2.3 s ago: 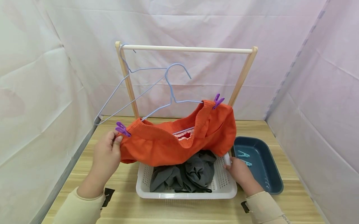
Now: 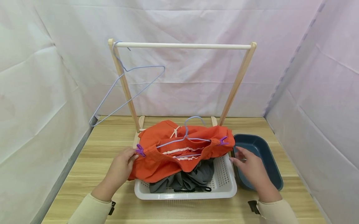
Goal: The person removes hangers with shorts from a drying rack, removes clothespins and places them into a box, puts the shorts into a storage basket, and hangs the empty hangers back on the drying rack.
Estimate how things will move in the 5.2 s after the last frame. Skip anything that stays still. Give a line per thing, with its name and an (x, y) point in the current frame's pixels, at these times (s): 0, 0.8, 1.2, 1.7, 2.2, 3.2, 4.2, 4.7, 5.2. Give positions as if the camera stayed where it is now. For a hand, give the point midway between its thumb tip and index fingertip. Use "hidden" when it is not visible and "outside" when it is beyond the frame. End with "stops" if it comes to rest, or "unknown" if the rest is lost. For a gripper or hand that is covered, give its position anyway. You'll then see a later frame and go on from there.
purple clothespin: (223, 142) (223, 142) (223, 142) (221, 141) (221, 144) (223, 146) (238, 144) (248, 147) (249, 154)
right hand: (235, 155) (226, 144) (225, 144) (223, 141) (223, 146) (227, 145) (242, 146) (248, 148) (248, 156)

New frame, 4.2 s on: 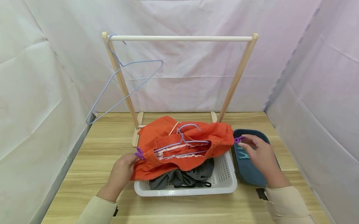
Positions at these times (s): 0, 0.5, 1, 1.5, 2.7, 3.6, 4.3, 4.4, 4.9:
purple clothespin: (238, 140) (248, 143) (250, 150) (248, 155) hidden hidden hidden hidden hidden
right hand: (242, 142) (249, 144) (248, 152) (246, 158) (246, 166) (245, 165) (244, 164) (244, 164) (244, 161)

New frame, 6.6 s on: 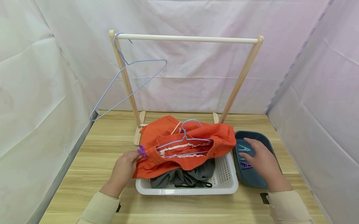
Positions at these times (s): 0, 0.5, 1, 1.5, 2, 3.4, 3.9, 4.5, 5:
right hand: (244, 148) (237, 146) (224, 146) (204, 149) (182, 154) (146, 148) (140, 149) (139, 152) (139, 154)

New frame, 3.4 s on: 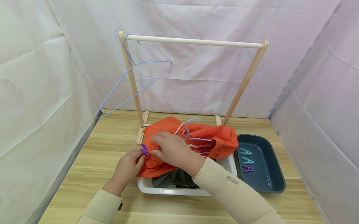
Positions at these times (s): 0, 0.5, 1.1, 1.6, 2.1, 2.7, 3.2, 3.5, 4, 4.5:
purple clothespin: (145, 150) (145, 150) (144, 149) (144, 147) (144, 147) (143, 147) (142, 144) (144, 140) (147, 142) (156, 144)
right hand: (150, 147) (144, 148) (143, 151) (143, 152) (142, 152) (142, 150) (139, 147) (139, 143) (144, 146) (152, 149)

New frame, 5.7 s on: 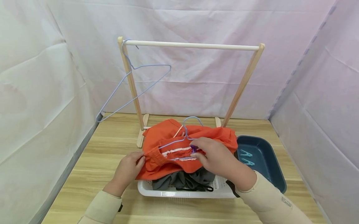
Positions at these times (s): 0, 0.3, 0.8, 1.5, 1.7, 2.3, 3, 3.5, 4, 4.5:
purple clothespin: (194, 149) (206, 147) (223, 144) (239, 148) (240, 151) (247, 158) (248, 166) (249, 171) (249, 176) (249, 178)
right hand: (191, 153) (203, 151) (222, 147) (236, 151) (238, 154) (245, 163) (248, 172) (250, 178) (251, 182) (251, 183)

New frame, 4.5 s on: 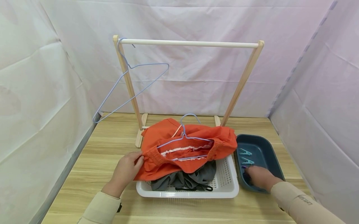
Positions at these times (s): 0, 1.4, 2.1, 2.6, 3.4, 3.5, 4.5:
right hand: (251, 182) (252, 181) (257, 167) (252, 158) (228, 146) (226, 146) (213, 145)

